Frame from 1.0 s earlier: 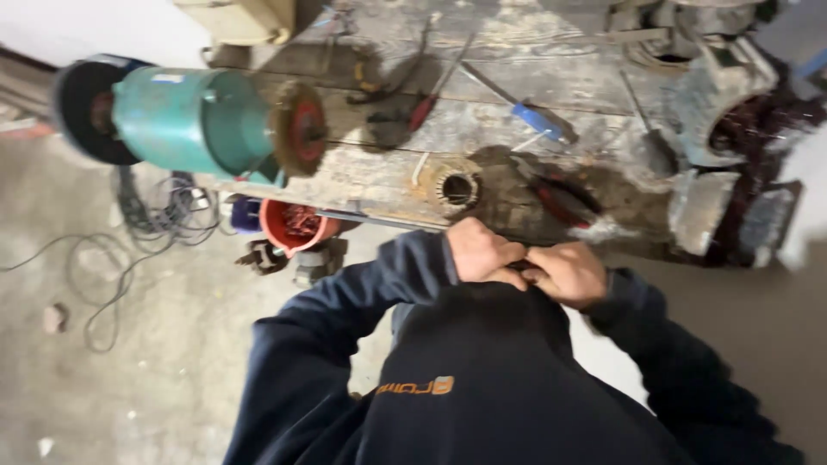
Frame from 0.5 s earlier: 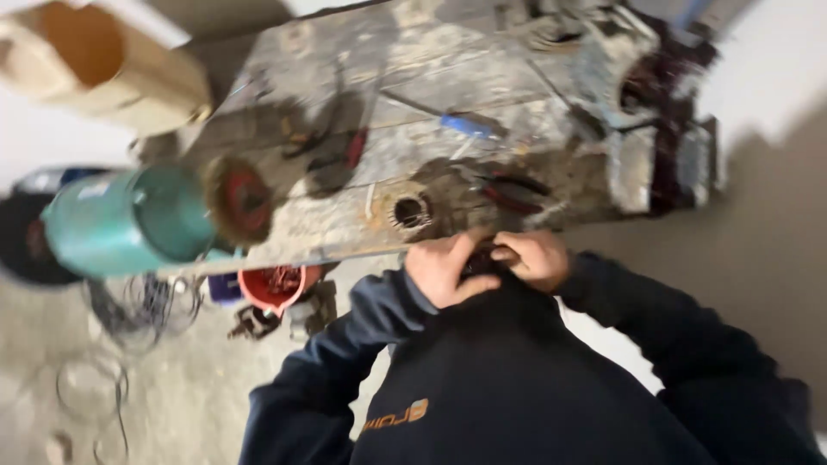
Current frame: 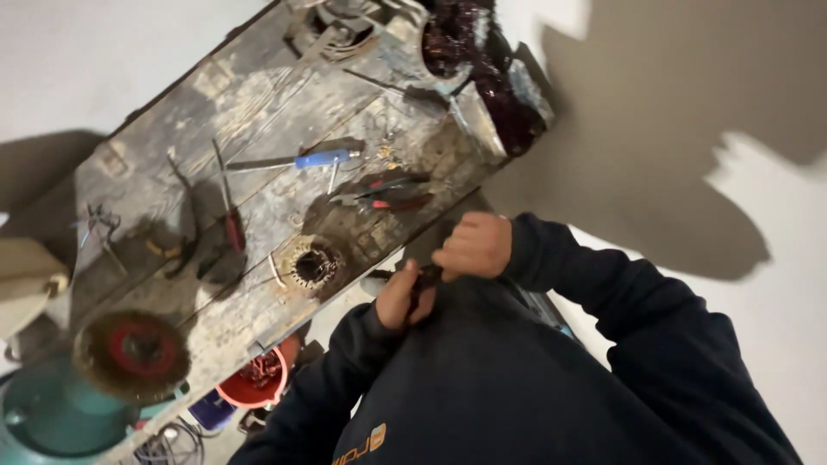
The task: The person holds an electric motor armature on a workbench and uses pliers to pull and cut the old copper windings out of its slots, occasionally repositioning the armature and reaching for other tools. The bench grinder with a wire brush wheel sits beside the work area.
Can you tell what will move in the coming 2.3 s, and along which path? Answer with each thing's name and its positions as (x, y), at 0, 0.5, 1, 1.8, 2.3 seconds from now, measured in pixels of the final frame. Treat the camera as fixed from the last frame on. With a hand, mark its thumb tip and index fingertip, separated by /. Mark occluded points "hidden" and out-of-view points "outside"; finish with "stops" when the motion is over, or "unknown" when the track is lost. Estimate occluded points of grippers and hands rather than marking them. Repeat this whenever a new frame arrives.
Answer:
bundle of dark copper wire: (425, 276) (526, 102) hidden hidden hidden
red and black handled pliers: (385, 195) (385, 195) (385, 195) (368, 194) (339, 214)
left hand: (411, 263)/(426, 305) (437, 303)/(437, 295) (344, 310)/(334, 300) (347, 253)/(315, 262) (345, 257)/(335, 267)
right hand: (448, 272)/(446, 255) (524, 98)/(534, 84) (510, 119)/(505, 106) (341, 206)/(335, 195) (320, 228)/(307, 220)

